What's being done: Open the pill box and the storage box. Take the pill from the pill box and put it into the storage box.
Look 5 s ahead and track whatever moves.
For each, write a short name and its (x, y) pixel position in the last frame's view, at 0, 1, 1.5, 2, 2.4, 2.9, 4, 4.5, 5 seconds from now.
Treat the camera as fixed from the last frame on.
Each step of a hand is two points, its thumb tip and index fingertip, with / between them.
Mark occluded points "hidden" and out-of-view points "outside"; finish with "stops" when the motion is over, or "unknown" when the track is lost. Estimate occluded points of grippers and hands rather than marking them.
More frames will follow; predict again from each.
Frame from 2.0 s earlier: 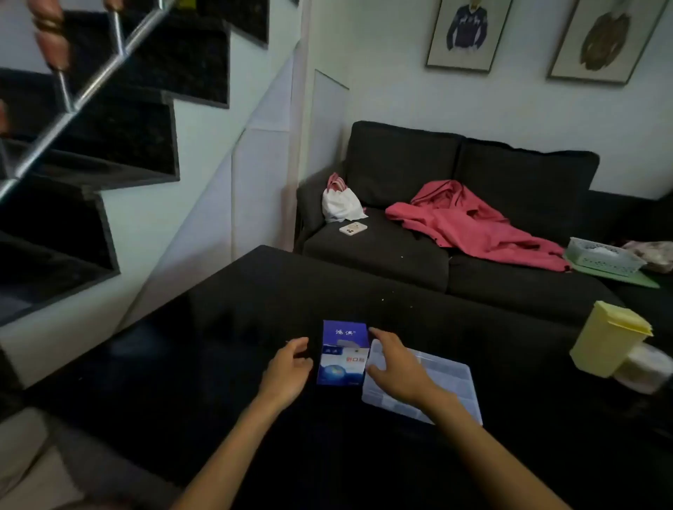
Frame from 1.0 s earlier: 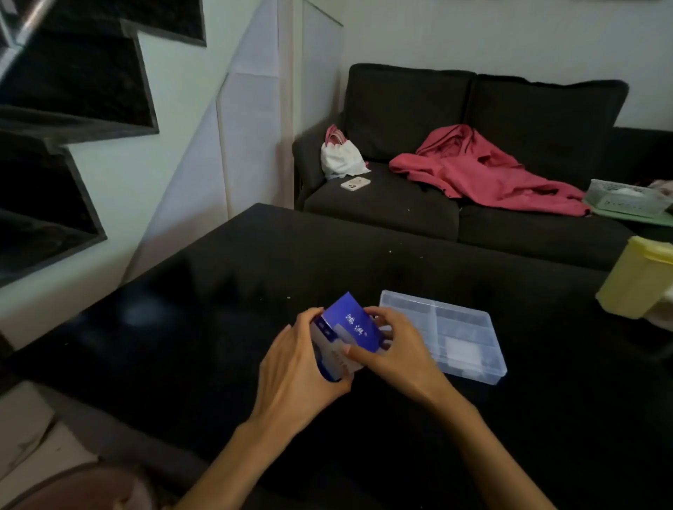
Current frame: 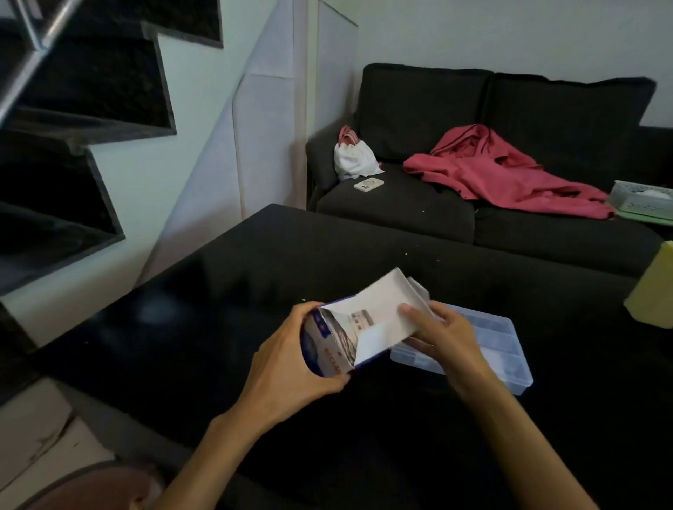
blue and white cardboard box: (339, 336) (336, 325) (340, 321) (340, 321) (340, 321) (340, 321) (340, 321) (333, 324) (334, 324)
clear plastic compartment storage box: (468, 349) (468, 349) (468, 349) (454, 344) (450, 350) (465, 350) (445, 395) stops
left hand: (352, 382)/(327, 304) (297, 306)/(307, 303) (399, 311)/(411, 314) (428, 370)/(434, 342) (421, 381)/(420, 352) (418, 357)/(397, 313) (350, 320)/(350, 314) (310, 310)/(300, 299) (307, 302)/(298, 290)
right hand: (402, 307)/(407, 298) (374, 300)/(363, 301) (490, 340)/(484, 348) (496, 367)/(484, 386) (496, 371)/(485, 389) (515, 345)/(500, 358) (472, 330)/(492, 304) (332, 303)/(328, 280) (336, 293)/(338, 287)

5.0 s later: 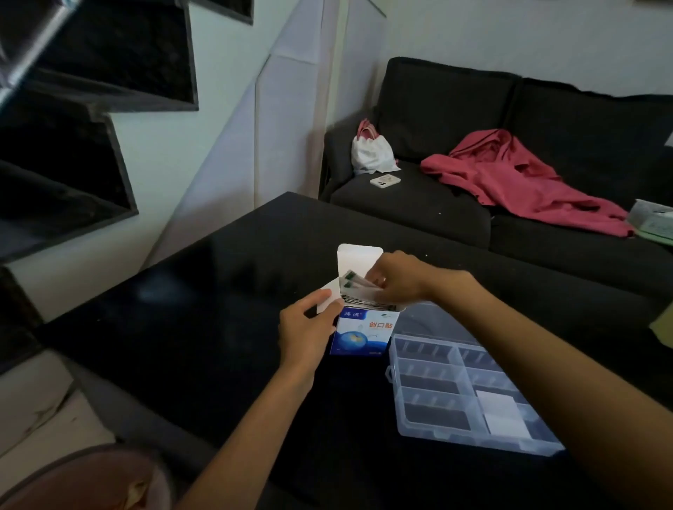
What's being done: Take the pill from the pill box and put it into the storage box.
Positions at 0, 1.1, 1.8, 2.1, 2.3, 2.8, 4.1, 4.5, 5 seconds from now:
blue and white cardboard box: (362, 324) (392, 325) stops
bunch of white and green bandage packets: (361, 286) (472, 348) (467, 368) (443, 362) (434, 357) (385, 349) (373, 345) (393, 357) (423, 366)
left hand: (336, 298)/(325, 285) (413, 402)/(410, 367) (451, 347)/(457, 353) (445, 353)/(445, 346) (431, 346)/(433, 335) (395, 343)/(390, 322) (384, 335)/(382, 314) (398, 345)/(401, 325) (443, 357)/(439, 351)
right hand: (365, 291)/(365, 284) (470, 355)/(459, 352) (468, 371)/(452, 367) (448, 364)/(452, 362) (450, 358)/(446, 361) (473, 361)/(466, 346) (452, 375)/(428, 381) (433, 377)/(420, 380) (442, 348)/(434, 350)

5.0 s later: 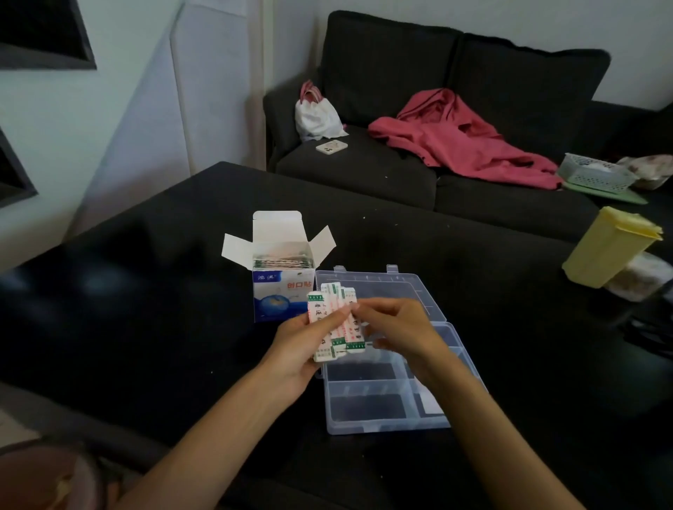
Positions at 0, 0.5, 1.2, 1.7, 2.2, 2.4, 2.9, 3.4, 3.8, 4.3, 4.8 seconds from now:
bunch of white and green bandage packets: (334, 321) (331, 315) (296, 307) (292, 303) (292, 305) (292, 305) (297, 314) (315, 303) (336, 299) (342, 302) (331, 301)
left hand: (351, 310)/(350, 305) (341, 310)/(339, 300) (318, 299)/(315, 286) (315, 294)/(308, 280) (316, 297)/(309, 285) (316, 296)/(311, 286) (321, 301)/(322, 298) (333, 286)/(343, 275) (333, 293)/(349, 285) (342, 305)/(349, 291) (336, 297)/(343, 286)
right hand: (352, 302)/(346, 305) (345, 313)/(342, 304) (368, 310)/(364, 294) (369, 328)/(353, 320) (343, 337)/(346, 333) (357, 329)/(350, 324) (348, 333)/(347, 328) (328, 305)/(325, 307) (346, 301)/(354, 289) (358, 293)/(351, 292) (349, 299)/(350, 289)

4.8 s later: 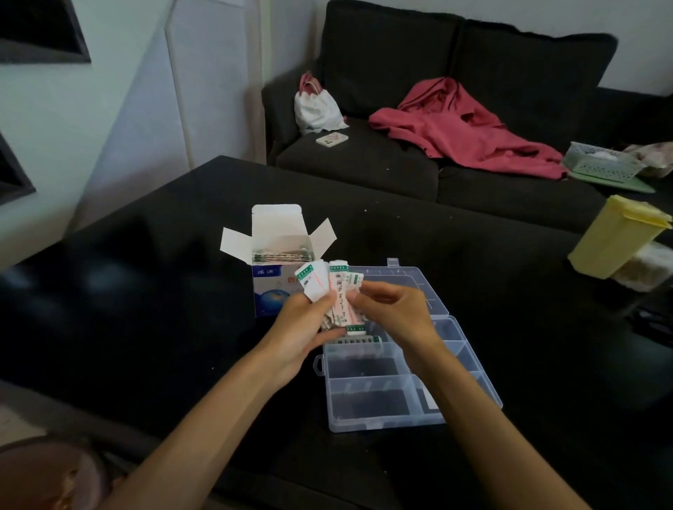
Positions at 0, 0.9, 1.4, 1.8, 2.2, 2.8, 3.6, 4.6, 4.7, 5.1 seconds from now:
bunch of white and green bandage packets: (332, 295) (289, 284) (293, 288) (303, 289) (317, 295) (296, 287) (321, 298) (307, 281) (297, 280) (296, 286)
left hand: (337, 291)/(344, 280) (308, 291)/(297, 273) (313, 293)/(307, 277) (322, 298)/(317, 280) (330, 300)/(333, 284) (308, 290)/(309, 274) (333, 299)/(341, 297) (325, 285)/(332, 283) (316, 283)/(323, 281) (298, 282)/(323, 293)
right hand: (350, 292)/(352, 283) (351, 330)/(343, 312) (355, 329)/(339, 322) (356, 278)/(351, 284) (364, 280)/(356, 276) (343, 331)/(341, 325) (361, 279)/(358, 282) (355, 291)/(351, 279) (369, 293)/(370, 277) (364, 324)/(362, 319)

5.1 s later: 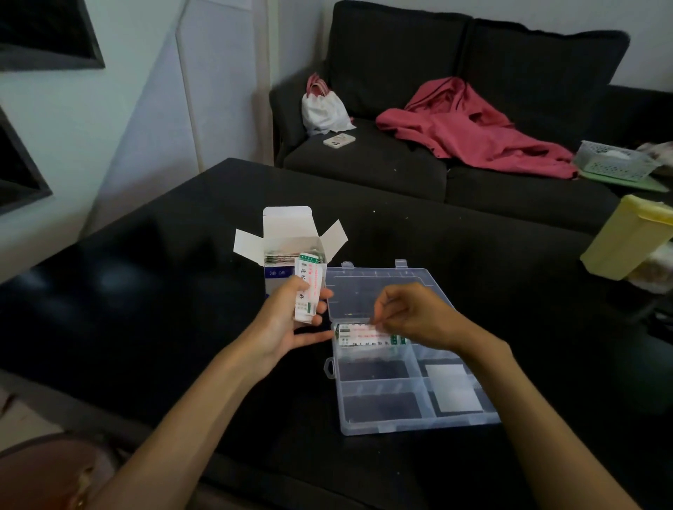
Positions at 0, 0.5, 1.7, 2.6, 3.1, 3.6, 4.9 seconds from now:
bunch of white and green bandage packets: (308, 287) (327, 288) (368, 296) (355, 285) (375, 291) (359, 330) (364, 337)
left hand: (310, 283)/(335, 294) (326, 285)/(337, 281) (363, 294)/(365, 292) (351, 282)/(358, 273) (341, 283)/(343, 288) (358, 322)/(360, 304) (366, 338)/(351, 319)
right hand: (376, 325)/(373, 320) (361, 312)/(362, 305) (362, 294)/(368, 291) (360, 280)/(362, 275) (383, 283)/(368, 269) (365, 330)/(348, 322) (369, 337)/(358, 335)

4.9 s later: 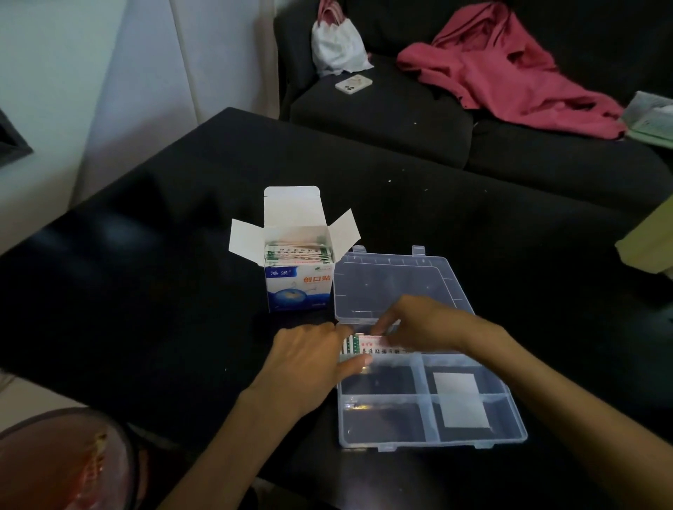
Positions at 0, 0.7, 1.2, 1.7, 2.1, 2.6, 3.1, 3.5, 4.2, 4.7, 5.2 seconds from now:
blue and white cardboard box: (299, 273) (299, 273) (299, 273) (299, 273) (299, 273) (299, 273) (299, 273) (299, 273) (296, 278) (300, 289) (300, 289)
clear plastic compartment storage box: (416, 370) (417, 371) (426, 360) (426, 359) (429, 361) (430, 363) (421, 358) stops
bunch of white and green bandage packets: (372, 344) (382, 345) (388, 338) (391, 341) (386, 342) (386, 344) (385, 338) stops
white and green bandage packet: hidden hidden hidden hidden hidden hidden hidden hidden (295, 238) (407, 320) (397, 343)
left hand: (375, 348)/(360, 320) (359, 332)/(353, 335) (372, 329)/(362, 330) (357, 333)/(368, 327) (363, 331)/(371, 330) (370, 333)/(372, 327) (377, 304)/(374, 308) (260, 259)/(259, 234) (270, 262)/(254, 240) (390, 397)/(351, 368) (345, 290)/(375, 337)
right hand: (378, 341)/(366, 334) (404, 316)/(399, 303) (409, 334)/(404, 334) (407, 319)/(407, 300) (391, 326)/(394, 316) (399, 337)/(408, 321) (416, 296)/(415, 289) (308, 226)/(295, 213) (300, 235)/(303, 230) (406, 322)/(390, 322) (417, 368)/(408, 341)

